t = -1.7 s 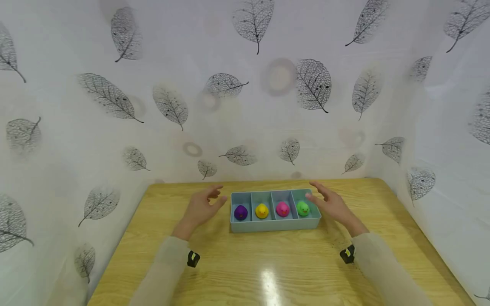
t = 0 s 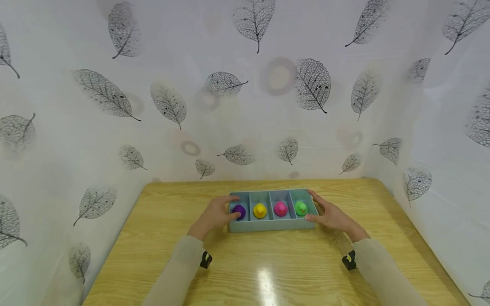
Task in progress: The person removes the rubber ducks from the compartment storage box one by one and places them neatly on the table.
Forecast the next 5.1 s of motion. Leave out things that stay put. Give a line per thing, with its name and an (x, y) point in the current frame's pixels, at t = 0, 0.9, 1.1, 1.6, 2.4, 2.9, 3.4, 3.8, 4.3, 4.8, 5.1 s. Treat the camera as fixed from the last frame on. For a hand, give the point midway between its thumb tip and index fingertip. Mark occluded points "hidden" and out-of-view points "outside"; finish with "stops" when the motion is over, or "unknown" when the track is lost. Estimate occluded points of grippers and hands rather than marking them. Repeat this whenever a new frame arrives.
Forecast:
purple rubber duck: (239, 212) (239, 212) (239, 212) (240, 211) (241, 210) (240, 203) (230, 196) (219, 195) (210, 199) (205, 201) (204, 204)
left hand: (240, 208) (240, 212) (239, 211) (239, 214) (241, 213) (241, 206) (230, 197) (220, 197) (210, 200) (205, 202) (205, 204)

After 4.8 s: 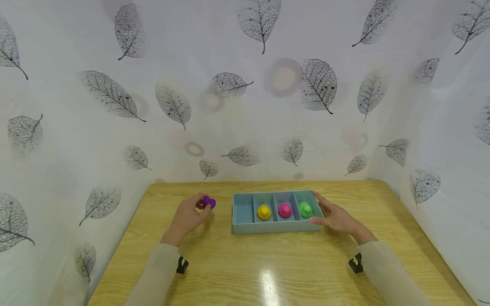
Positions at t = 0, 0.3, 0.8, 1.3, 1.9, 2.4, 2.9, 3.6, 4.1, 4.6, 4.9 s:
purple rubber duck: (209, 202) (208, 205) (208, 211) (210, 214) stops
left hand: (209, 203) (209, 205) (209, 212) (210, 216) (209, 217) (209, 215) (222, 202) (242, 202) (254, 206) (258, 207) (259, 207)

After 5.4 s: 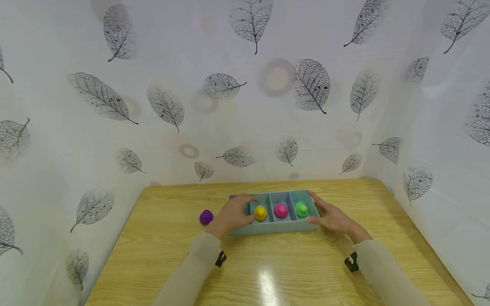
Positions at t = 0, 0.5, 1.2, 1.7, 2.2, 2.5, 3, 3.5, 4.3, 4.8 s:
yellow rubber duck: (260, 212) (260, 212) (260, 212) (261, 213) (262, 213) (262, 213) (263, 212) (260, 206) (250, 197) (243, 193)
left hand: (257, 209) (259, 211) (260, 212) (261, 214) (262, 214) (262, 214) (263, 213) (261, 208) (252, 199) (243, 195)

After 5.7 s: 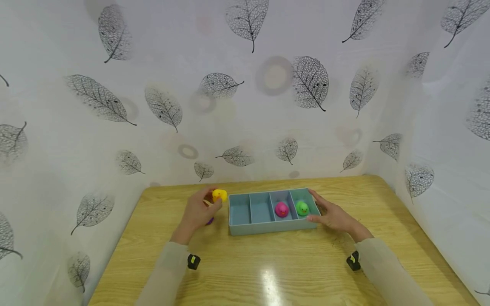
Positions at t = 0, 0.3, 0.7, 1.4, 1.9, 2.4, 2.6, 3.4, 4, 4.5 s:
yellow rubber duck: (220, 196) (215, 196) (205, 198) (193, 206) (188, 213) (186, 217) (187, 218) stops
left hand: (220, 196) (215, 197) (205, 200) (192, 208) (186, 215) stops

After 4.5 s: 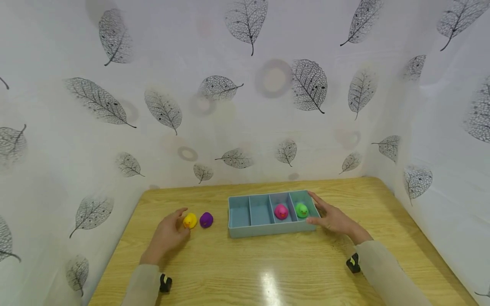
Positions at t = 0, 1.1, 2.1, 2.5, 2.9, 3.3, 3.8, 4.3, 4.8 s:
left hand: (186, 219) (212, 203) (245, 203) (254, 202) (262, 202) (269, 203) (277, 203) (281, 204) (282, 206)

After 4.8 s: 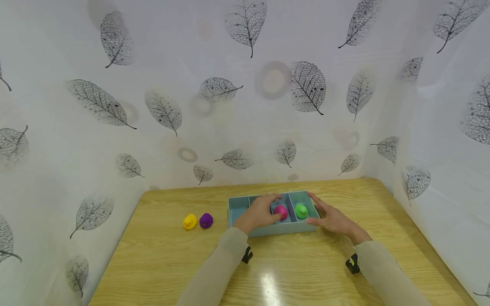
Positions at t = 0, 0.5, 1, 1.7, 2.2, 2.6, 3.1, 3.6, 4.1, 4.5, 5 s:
pink rubber duck: (281, 212) (281, 212) (281, 212) (282, 212) (282, 212) (283, 212) (284, 211) (281, 204) (274, 198) (267, 197) (252, 194)
left hand: (282, 207) (283, 211) (284, 212) (283, 213) (283, 214) (284, 214) (285, 213) (284, 206) (277, 198) (270, 198) (255, 196)

